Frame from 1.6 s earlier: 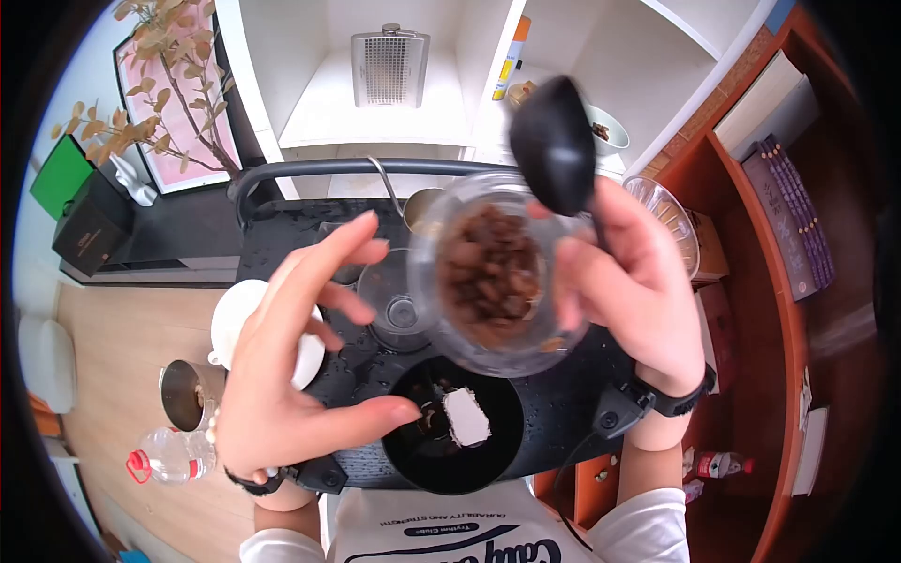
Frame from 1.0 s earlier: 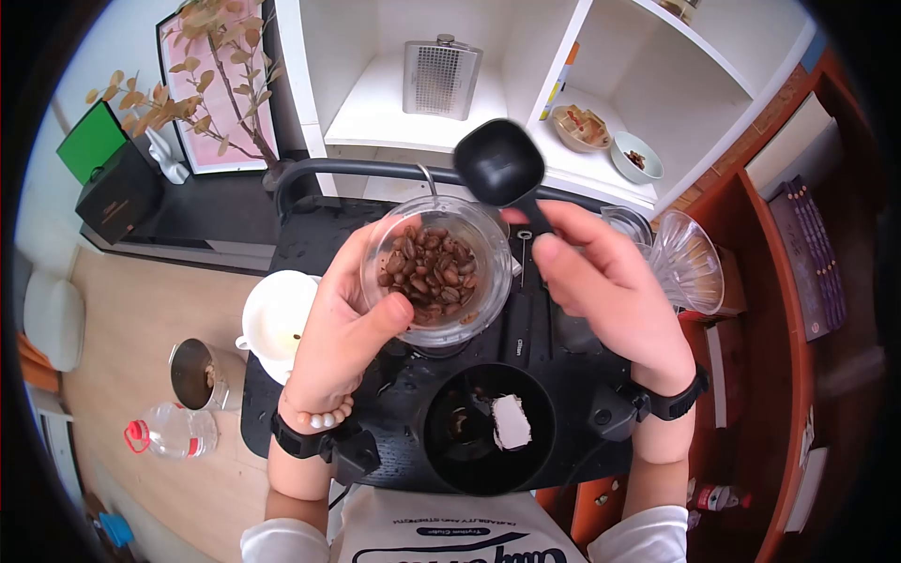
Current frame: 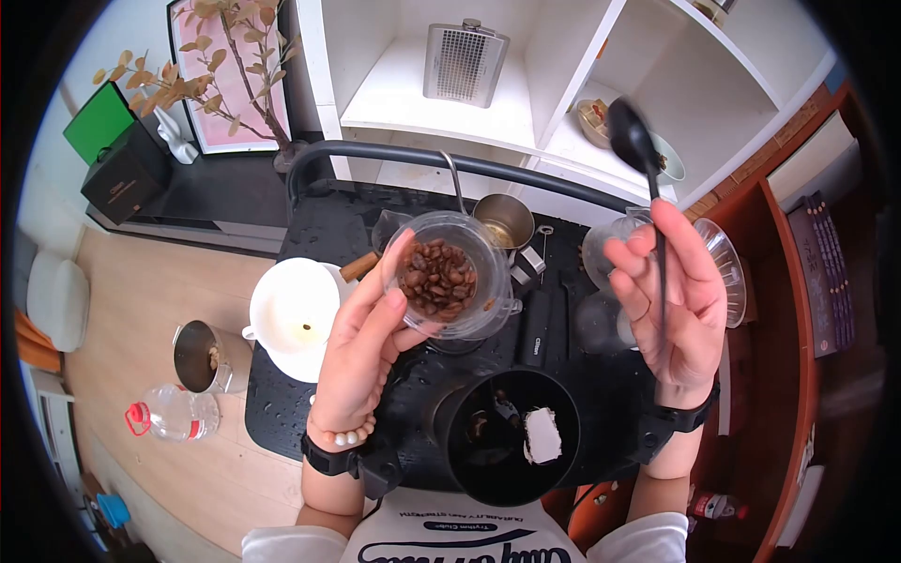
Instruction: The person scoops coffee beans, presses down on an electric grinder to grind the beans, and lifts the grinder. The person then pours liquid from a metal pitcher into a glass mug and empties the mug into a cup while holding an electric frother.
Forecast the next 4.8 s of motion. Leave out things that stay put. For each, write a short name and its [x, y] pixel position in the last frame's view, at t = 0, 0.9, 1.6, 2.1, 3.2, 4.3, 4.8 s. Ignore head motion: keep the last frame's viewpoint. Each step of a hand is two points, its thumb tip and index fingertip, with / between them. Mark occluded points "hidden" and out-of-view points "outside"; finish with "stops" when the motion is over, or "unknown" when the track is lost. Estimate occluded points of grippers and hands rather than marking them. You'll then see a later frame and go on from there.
clear plastic cup of coffee beans: [448, 279] [495, 275] [484, 274] [470, 268] [472, 281] [625, 345] [572, 383]
black long-handled coffee scoop: [655, 197] [596, 305] [588, 269] [656, 325] [738, 371] hidden [565, 388]
left hand: [398, 286]/[406, 234] [450, 292]/[450, 228] [452, 290]/[445, 229] [418, 273]/[425, 231] [406, 287]/[420, 236] [344, 329]/[347, 259] [316, 338]/[349, 299]
right hand: [664, 287]/[658, 201] [581, 350]/[592, 323] [616, 266]/[599, 256] [722, 333]/[710, 312] [767, 374]/[734, 377] [587, 380]/[627, 303] [554, 418]/[579, 367]

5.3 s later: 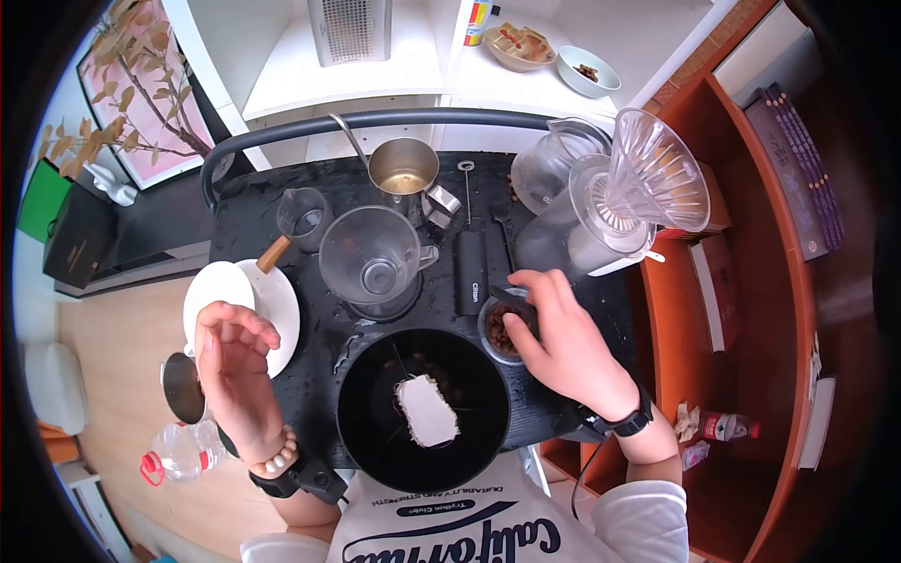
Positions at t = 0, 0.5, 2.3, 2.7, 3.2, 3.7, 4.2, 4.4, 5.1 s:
black long-handled coffee scoop: [518, 305] [627, 316] [541, 318] [523, 326] hidden hidden hidden hidden hidden
black coffee grinder top with crank: [424, 410] [424, 410] [424, 410] [424, 410] [419, 407] [424, 413] [444, 394] [441, 386] [446, 427]
left hand: [202, 335]/[230, 310] [205, 341]/[233, 316] [207, 336]/[237, 319] [249, 366]/[283, 325] [410, 450]/[408, 327] [415, 444]/[445, 367] [429, 437]/[444, 347] [432, 422]/[434, 331] [420, 465]/[461, 372]
right hand: [518, 321]/[517, 284] [597, 302]/[581, 283] [556, 308]/[560, 341] [558, 310]/[568, 328] [392, 425]/[460, 379] [385, 423]/[420, 396] [384, 416]/[442, 394] [385, 367]/[439, 373] [415, 517]/[460, 449]

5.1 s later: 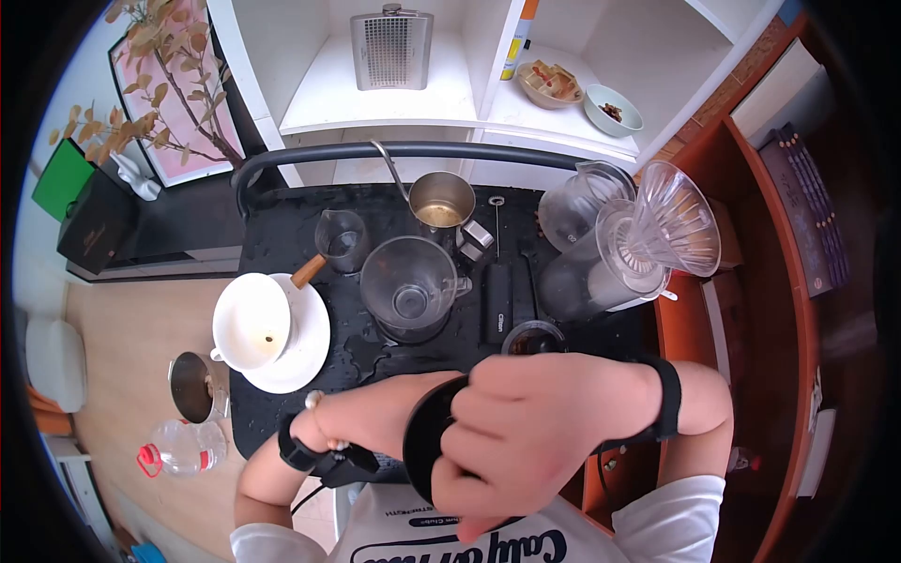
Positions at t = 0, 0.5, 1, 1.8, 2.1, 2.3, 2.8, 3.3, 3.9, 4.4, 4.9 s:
black coffee grinder top with crank: [479, 443] [483, 402] [486, 407] [485, 376] [476, 376] [477, 372] [474, 392] [462, 370] [460, 411] [489, 396] [479, 400]
left hand: [447, 479]/[490, 395] [483, 441]/[486, 364] [473, 447]/[478, 369] [482, 417]/[471, 354] [466, 422]/[461, 361] [464, 426]/[459, 353] [462, 437]/[469, 369] [462, 421]/[457, 360] [443, 426]/[467, 385] [483, 434]/[483, 374] [476, 429]/[475, 376]
right hand: [451, 522]/[496, 461] [456, 401]/[498, 408] [464, 437]/[503, 404] [433, 398]/[493, 390] [423, 365]/[490, 389] [426, 377]/[500, 380] [439, 438]/[491, 397] [450, 363]/[473, 358] [441, 442]/[461, 431] [469, 397]/[519, 388] [454, 385]/[494, 394]

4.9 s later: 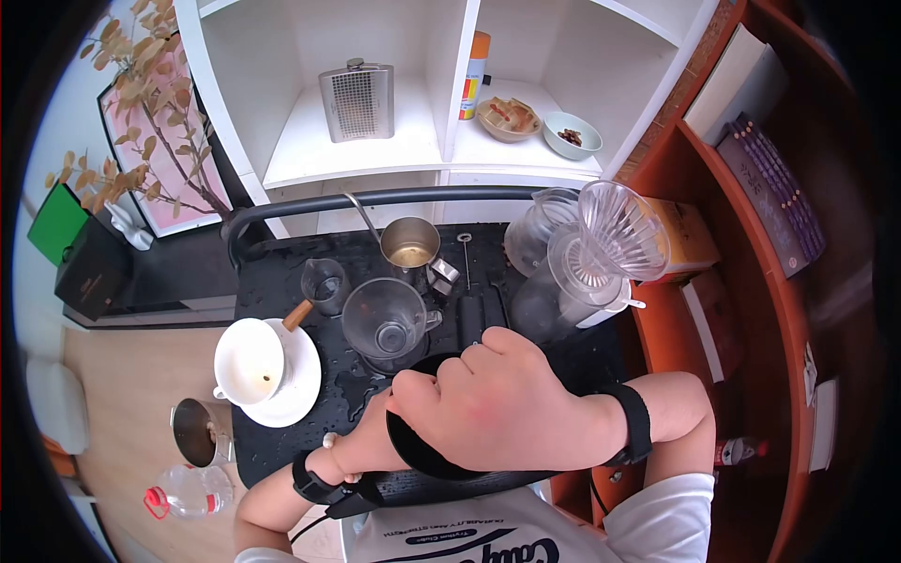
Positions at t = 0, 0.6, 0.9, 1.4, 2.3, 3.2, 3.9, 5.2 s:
left hand: [456, 445]/[452, 398] [443, 449]/[460, 413] [443, 449]/[457, 412] [435, 453]/[450, 398] [438, 458]/[453, 388] [442, 449]/[458, 388] [431, 442]/[432, 408] [438, 450]/[434, 379]
right hand: [420, 399]/[452, 403] [416, 482]/[446, 446] [417, 461]/[442, 428] [442, 421]/[461, 429] [466, 441]/[480, 430] [436, 466]/[465, 430] [402, 445]/[466, 418] [467, 490]/[492, 346]

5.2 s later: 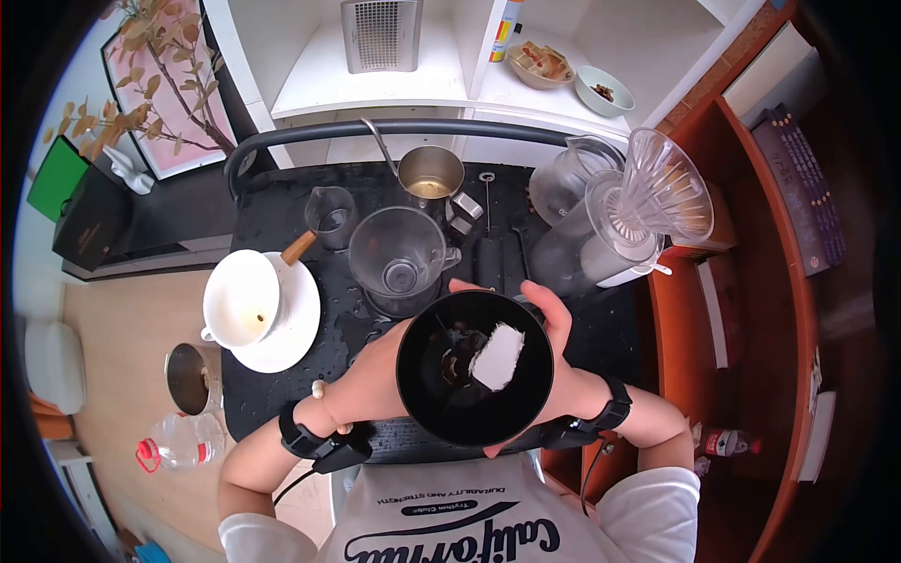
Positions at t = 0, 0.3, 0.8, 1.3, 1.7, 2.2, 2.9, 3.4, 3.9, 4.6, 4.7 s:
black coffee grinder top with crank: [474, 367] [484, 362] [517, 341] [535, 345] [528, 346] [618, 228] [616, 338] [625, 372] [629, 368] [467, 394] [466, 385]
glass grinder jar: hidden hidden [427, 381] [418, 399] [411, 423] [437, 436] [325, 289] [387, 194] [412, 411] [404, 389] [403, 387]
left hand: [446, 407]/[446, 325] [445, 412]/[450, 319] [462, 423]/[475, 335] [434, 465]/[485, 357] [421, 466]/[481, 362] [397, 491]/[475, 411] [352, 339]/[341, 245] [391, 230]/[432, 231] [409, 474]/[422, 354] [448, 422]/[440, 328] [449, 422]/[440, 327]
right hand: [480, 457]/[530, 289] [484, 452]/[509, 286] [574, 276]/[477, 287] [567, 209]/[476, 256] [547, 206]/[437, 238] [664, 160]/[582, 92] [664, 250]/[629, 209] [697, 271]/[628, 274] [702, 258]/[620, 253] [483, 463]/[503, 292] [485, 463]/[497, 303]

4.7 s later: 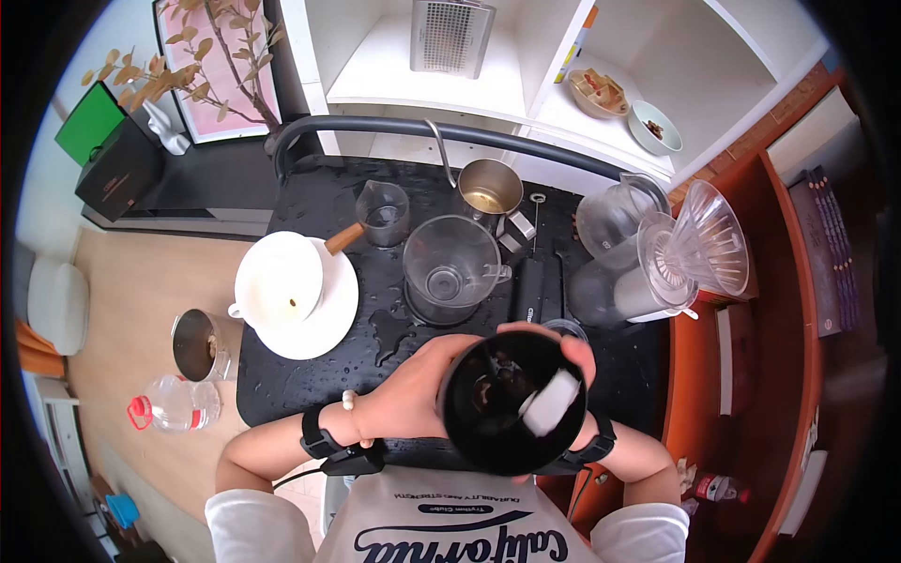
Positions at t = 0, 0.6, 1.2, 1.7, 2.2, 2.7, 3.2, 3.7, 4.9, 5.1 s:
white ceramic cup: [277, 281] [277, 281] [279, 282] [465, 138] [493, 138] [258, 272] [275, 290] [274, 290] [277, 293] [279, 285]
metal gooseneck pitcher: [490, 190] [490, 190] [491, 189] [498, 192] [492, 193] [505, 178] [499, 192] [498, 195] [485, 186] [485, 186]
left hand: [475, 434]/[482, 340] [199, 305]/[210, 291] [223, 285]/[239, 303] [415, 122]/[397, 131] [464, 162]/[453, 146] [203, 288]/[224, 292] [228, 306]/[245, 308] stops
right hand: [513, 478]/[550, 328] [547, 264]/[556, 208] [511, 234]/[516, 215] [509, 238]/[514, 215] [510, 230]/[510, 228] [529, 222]/[519, 230] [540, 247]/[550, 241] [545, 239]/[553, 234] [524, 239]/[527, 213] [550, 272]/[554, 232]

